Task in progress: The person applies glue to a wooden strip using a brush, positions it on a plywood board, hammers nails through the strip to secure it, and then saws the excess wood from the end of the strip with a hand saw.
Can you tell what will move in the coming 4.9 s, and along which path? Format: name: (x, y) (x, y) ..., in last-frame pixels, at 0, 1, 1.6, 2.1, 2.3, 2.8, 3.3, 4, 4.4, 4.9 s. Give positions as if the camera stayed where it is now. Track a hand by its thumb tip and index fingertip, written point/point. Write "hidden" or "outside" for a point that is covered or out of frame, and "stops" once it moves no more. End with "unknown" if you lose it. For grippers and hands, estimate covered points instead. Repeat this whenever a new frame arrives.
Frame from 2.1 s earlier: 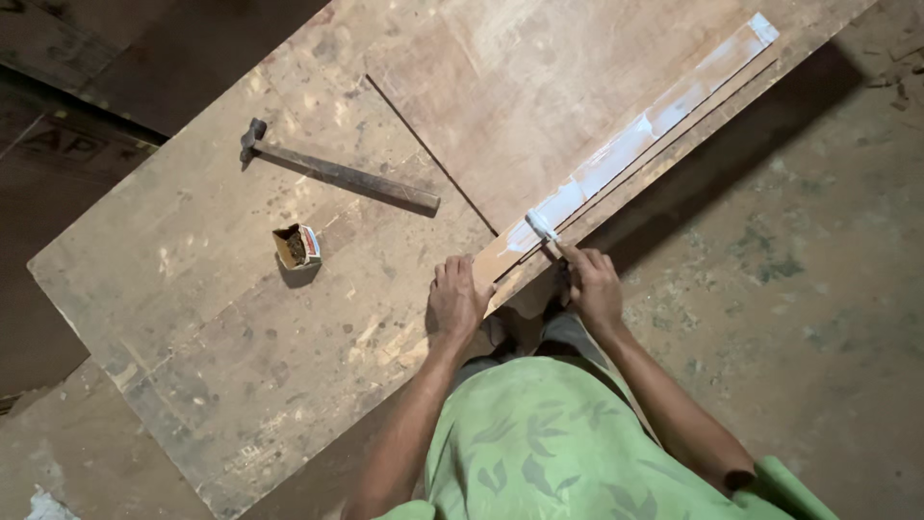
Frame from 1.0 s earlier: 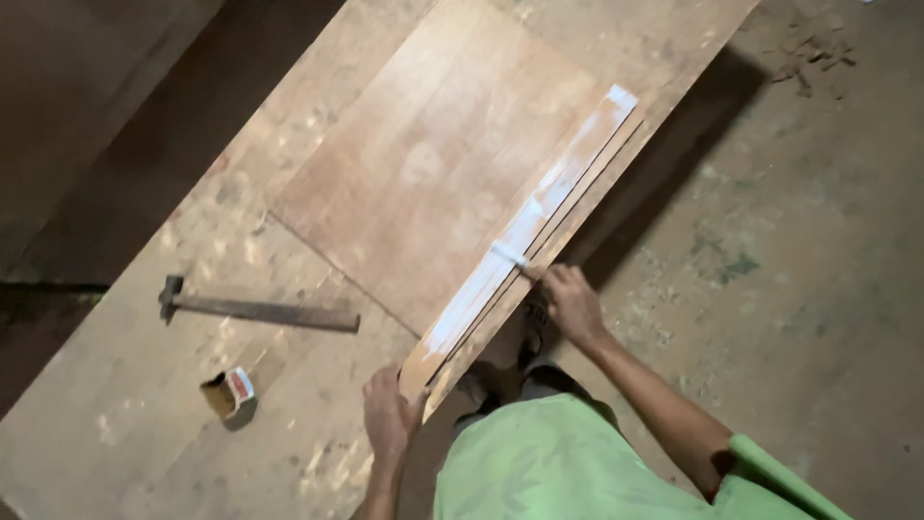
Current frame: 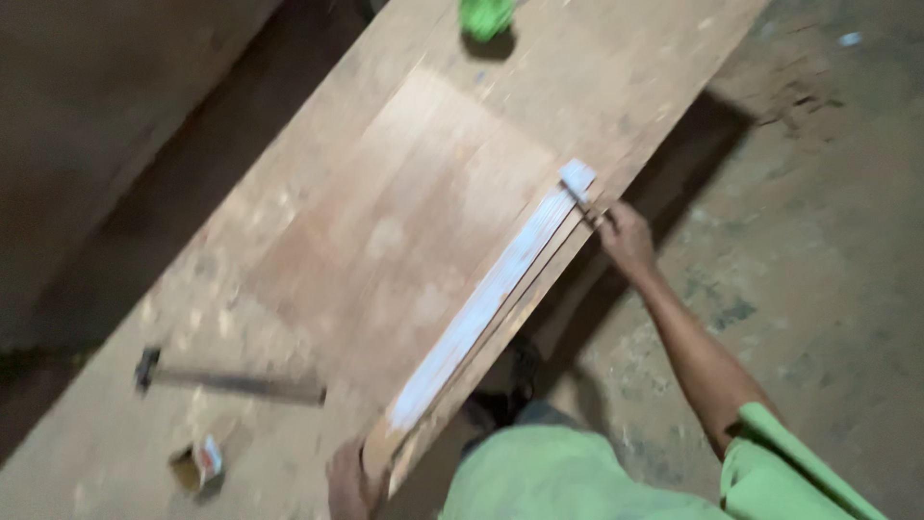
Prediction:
wooden glue brush stick: (583, 204) (452, 351) (551, 46) outside outside stops
long wooden strip: (485, 299) (484, 277) (475, 324) (489, 318) (494, 316) (474, 318) (451, 294) (444, 302) (457, 323) (456, 312)
left hand: (389, 461)/(363, 428) (401, 418)/(374, 394) (369, 385)/(329, 364) unknown
right hand: (605, 211)/(605, 195) (483, 359)/(470, 342) (587, 74)/(572, 49) outside outside (611, 186)/(598, 168) (604, 161)/(602, 165) (606, 166)/(605, 152) (623, 202)/(605, 172) (616, 197)/(616, 186)

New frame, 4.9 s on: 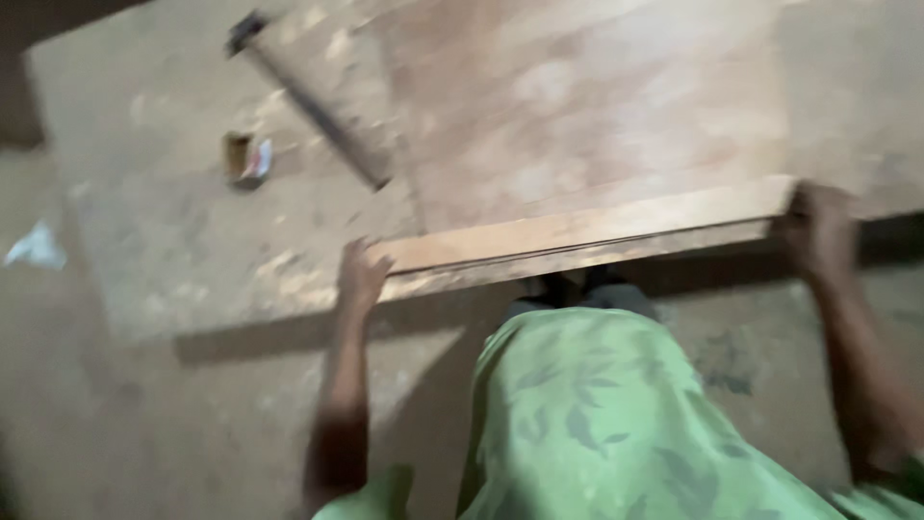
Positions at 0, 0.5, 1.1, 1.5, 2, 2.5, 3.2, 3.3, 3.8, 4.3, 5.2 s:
long wooden strip: (580, 227) (592, 226) (566, 232) (567, 228) (523, 243) stops
small cardboard box of nails: (247, 157) (247, 157) (247, 157) (247, 157) (205, 171) (251, 169) (462, 183) (475, 184) (467, 164) (265, 179) (467, 101)
bunch of small nails: hidden hidden hidden hidden hidden hidden hidden hidden (564, 137) (530, 122) (530, 122)
left hand: (388, 263)/(370, 244) (403, 265)/(381, 239) (429, 272)/(432, 237) (436, 274)/(421, 241) (276, 183)/(214, 182) (311, 178)/(275, 162) (481, 186)/(475, 167) (488, 189)/(483, 164) (482, 185)/(464, 153) (301, 183)/(272, 167) (294, 186)/(261, 160)
right hand: (777, 221)/(790, 211) (789, 204)/(791, 209) (777, 202)/(781, 172) (754, 219)/(771, 207) (496, 229)/(470, 197) (293, 173)/(289, 167) (514, 179)/(507, 170) (521, 176)/(515, 168) (577, 145)/(572, 136) (579, 133)/(583, 122) (345, 196)/(344, 163)

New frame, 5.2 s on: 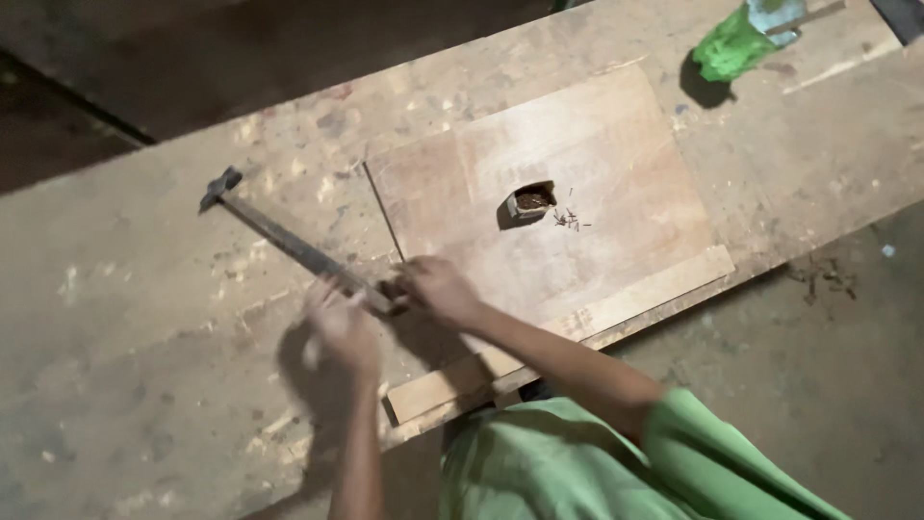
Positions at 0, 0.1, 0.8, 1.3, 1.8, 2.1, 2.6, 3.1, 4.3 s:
hammer with wooden handle: (300, 250) (291, 246) (543, 285) (736, 300) (726, 318) (764, 320) (774, 313) (800, 315) (792, 252)
small cardboard box of nails: (531, 201) (531, 201) (544, 195) (582, 161) stops
left hand: (366, 301)/(327, 280) (321, 342)/(281, 331) (531, 224)/(515, 172) (563, 211)/(559, 193) (565, 169)/(555, 166) (576, 176)/(569, 170) (700, 254)/(699, 248) (699, 253)/(698, 248) (705, 269)/(702, 239)
right hand: (409, 301)/(404, 269) (365, 305)/(364, 263) (574, 338)/(570, 317) (730, 320)/(731, 314) (721, 335)/(719, 330) (752, 325)/(744, 321) (770, 321)/(768, 303) (813, 331)/(798, 311) (791, 274)/(794, 247)

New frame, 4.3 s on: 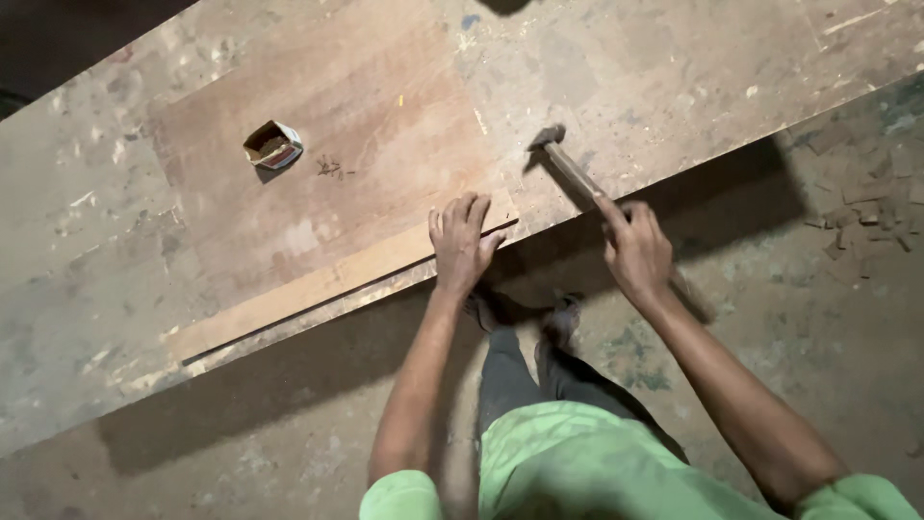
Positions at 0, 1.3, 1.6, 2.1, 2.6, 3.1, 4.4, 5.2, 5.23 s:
hammer with wooden handle: (609, 208) (614, 192) (515, 220) (437, 221) (533, 255) (563, 267) (579, 269) (586, 263) (602, 268)
left hand: (502, 235)/(486, 201) (517, 227)/(514, 195) (506, 236)/(508, 203) (498, 229)/(502, 194) (492, 246)/(490, 210) (493, 244)/(488, 218) stops
right hand: (603, 237)/(592, 204) (617, 228)/(625, 229) (536, 243)/(533, 215) (456, 240)/(432, 217) (535, 268)/(532, 234) (560, 270)/(566, 239) (604, 313)/(596, 273) (609, 306)/(603, 280) (615, 304)/(608, 289)

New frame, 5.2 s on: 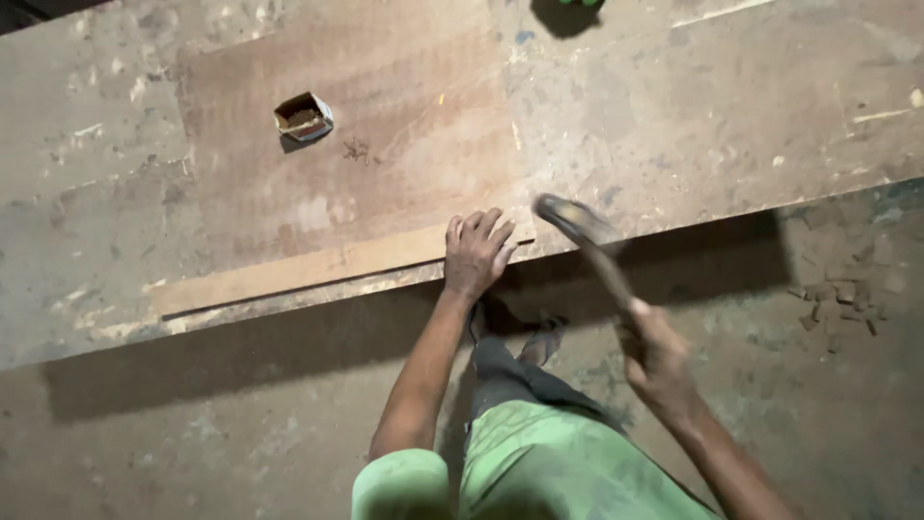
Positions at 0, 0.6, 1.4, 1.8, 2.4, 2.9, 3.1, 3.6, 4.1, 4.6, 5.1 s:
hammer with wooden handle: (618, 289) (586, 298) (500, 245) (493, 230) (459, 271) (380, 302) (327, 317) (280, 329) (269, 324) stops
left hand: (511, 249)/(511, 223) (510, 250)/(508, 221) (371, 175)/(382, 164) (315, 212)/(313, 195) (312, 191)/(323, 176) (210, 283)/(211, 277) (230, 288)/(228, 285) (235, 282)/(235, 279) (241, 280)/(235, 274) (233, 293)/(214, 263) (231, 289)/(223, 263)
right hand: (624, 326)/(621, 309) (608, 344)/(597, 299) (501, 281)/(516, 245) (492, 265)/(506, 230) (454, 307)/(471, 274) (366, 333)/(384, 311) (321, 346)/(336, 329) (283, 355)/(286, 321) (285, 344)/(259, 313) (285, 354)/(261, 320) (283, 353)/(260, 321)

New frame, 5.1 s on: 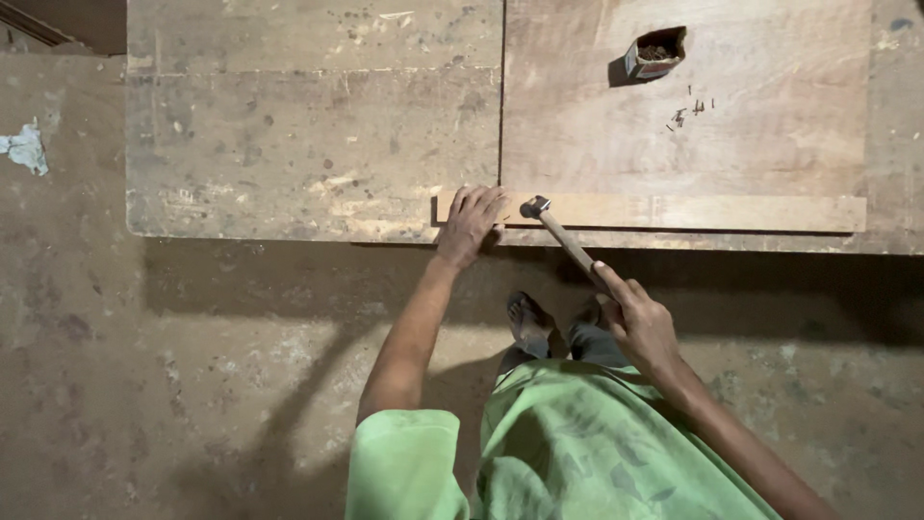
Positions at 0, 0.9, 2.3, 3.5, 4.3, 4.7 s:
hammer with wooden handle: (592, 270) (569, 263) (589, 272) (873, 345) outside (915, 311)
left hand: (492, 223)/(505, 195) (497, 230)/(504, 196) (487, 220)/(493, 173) (687, 205)/(690, 199) (805, 237)/(803, 232) (798, 240)/(798, 229)
right hand: (604, 302)/(601, 263) (590, 296)/(583, 257) (597, 296)/(585, 260) (866, 356)/(897, 337) outside (906, 339)/outside

